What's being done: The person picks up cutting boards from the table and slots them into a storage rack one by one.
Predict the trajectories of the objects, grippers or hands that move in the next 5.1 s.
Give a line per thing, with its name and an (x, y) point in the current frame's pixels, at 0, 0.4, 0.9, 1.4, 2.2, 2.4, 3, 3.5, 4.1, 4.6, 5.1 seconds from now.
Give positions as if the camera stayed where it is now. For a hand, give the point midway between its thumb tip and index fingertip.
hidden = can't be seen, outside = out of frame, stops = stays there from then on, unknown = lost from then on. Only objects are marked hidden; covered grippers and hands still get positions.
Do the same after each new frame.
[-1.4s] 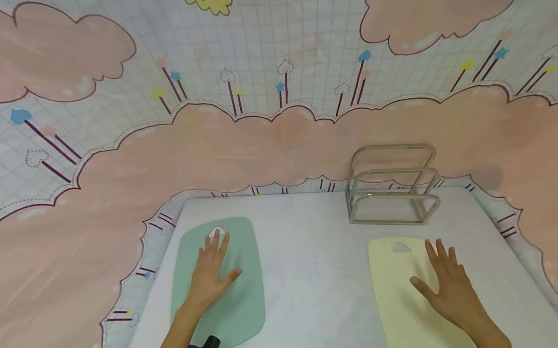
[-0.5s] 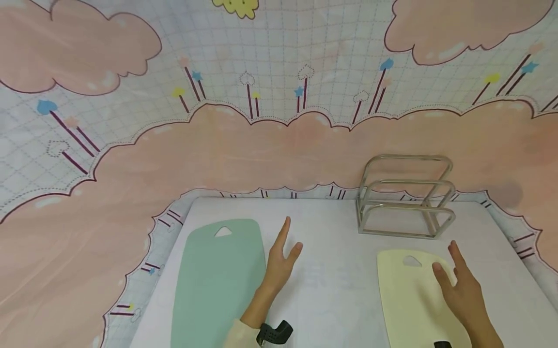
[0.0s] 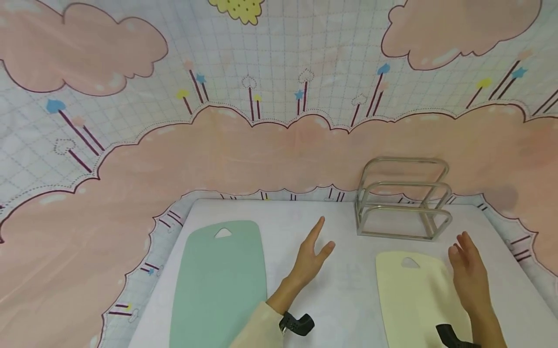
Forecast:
metal wire rack: (402, 198) (402, 198) (402, 198) (401, 197) (401, 197) (399, 198) (389, 200) (382, 201) (377, 202) (375, 203) (367, 203)
left hand: (323, 229) (336, 220) (350, 213) (364, 218) (365, 216) (363, 218) (353, 221) (347, 223) (341, 225) unknown
right hand: (451, 240) (450, 228) (448, 217) (442, 214) (441, 218) (438, 217) (427, 219) (420, 220) (414, 221) (412, 221) (404, 220)

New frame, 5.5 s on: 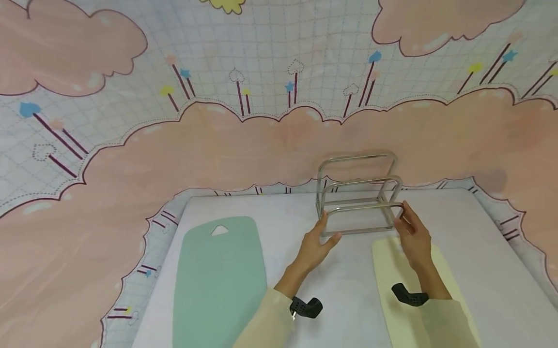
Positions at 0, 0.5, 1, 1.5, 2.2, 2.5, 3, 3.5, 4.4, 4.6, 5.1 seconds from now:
metal wire rack: (358, 194) (352, 196) (349, 197) (344, 197) (335, 199) (333, 199) (332, 199) (330, 201) (319, 205) (317, 207) (313, 210)
left hand: (327, 222) (320, 226) (317, 228) (313, 228) (306, 233) (305, 234) (305, 234) (306, 236) (299, 247) (297, 250) (291, 254)
right hand: (394, 209) (388, 210) (383, 210) (379, 210) (369, 211) (367, 212) (366, 212) (365, 211) (356, 213) (354, 214) (352, 217)

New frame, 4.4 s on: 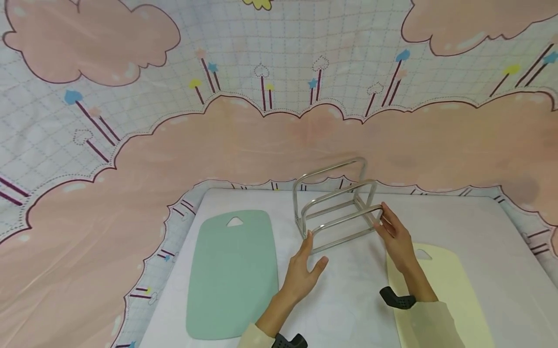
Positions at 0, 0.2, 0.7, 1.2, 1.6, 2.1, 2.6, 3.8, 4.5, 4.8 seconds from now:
metal wire rack: (336, 204) (334, 205) (329, 208) (326, 211) (327, 212) (329, 215) stops
left hand: (313, 244) (311, 246) (305, 250) (299, 252) (295, 250) (293, 250) (289, 247) stops
right hand: (373, 214) (370, 214) (368, 217) (365, 222) (363, 227) (364, 236) (360, 242) stops

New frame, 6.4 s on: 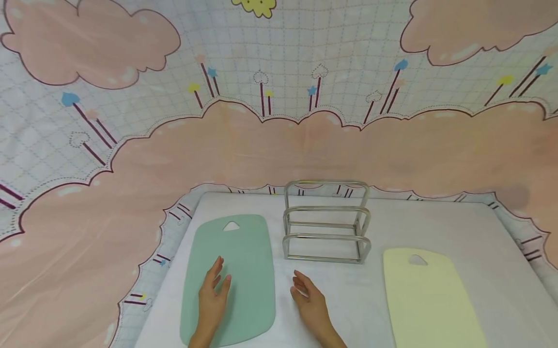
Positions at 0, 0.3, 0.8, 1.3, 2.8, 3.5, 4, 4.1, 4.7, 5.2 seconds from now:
green cutting board: (229, 278) (229, 278) (229, 278) (230, 278) (226, 270) (222, 262) (219, 249) (218, 246) (216, 229) (218, 209)
left hand: (220, 266) (205, 269) (189, 270) (184, 263) (171, 251) (166, 245) (161, 237) (160, 235) (159, 222) (162, 207)
right hand: (287, 278) (278, 278) (266, 281) (264, 270) (265, 251) (261, 239) (259, 228) (259, 225) (259, 213) (264, 200)

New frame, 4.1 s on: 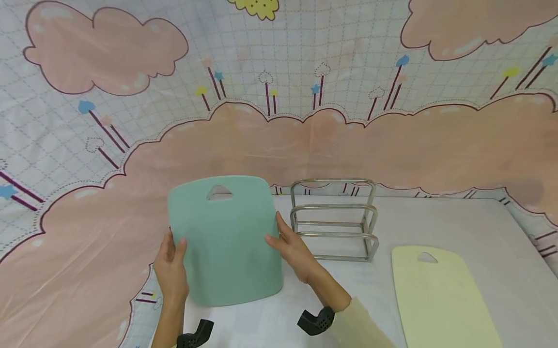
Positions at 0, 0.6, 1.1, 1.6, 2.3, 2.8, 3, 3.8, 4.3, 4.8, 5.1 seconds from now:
green cutting board: (227, 242) (225, 225) (226, 206) (236, 194) (250, 191) (257, 189) (260, 188) (274, 186) (284, 185) (293, 184) (299, 184)
left hand: (171, 233) (170, 221) (172, 205) (183, 195) (199, 194) (208, 195) (210, 193) (222, 192) (232, 192) (241, 192) (248, 191)
right hand: (266, 223) (265, 211) (270, 198) (279, 187) (293, 185) (301, 183) (303, 182) (317, 182) (328, 182) (336, 181) (342, 179)

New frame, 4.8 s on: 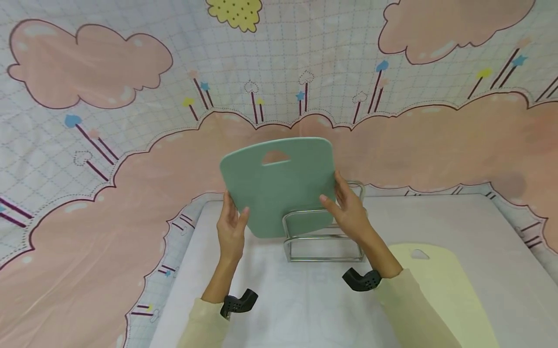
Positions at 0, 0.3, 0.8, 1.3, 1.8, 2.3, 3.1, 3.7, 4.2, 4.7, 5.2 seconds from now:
green cutting board: (282, 189) (288, 188) (295, 188) (299, 187) (305, 187) (309, 187) (320, 190) (323, 190) (324, 188) stops
left hand: (231, 198) (238, 197) (245, 196) (249, 196) (254, 196) (258, 196) (269, 198) (272, 195) (273, 191) (273, 187) (272, 185)
right hand: (324, 183) (330, 181) (336, 180) (342, 179) (349, 178) (354, 178) (363, 181) stops

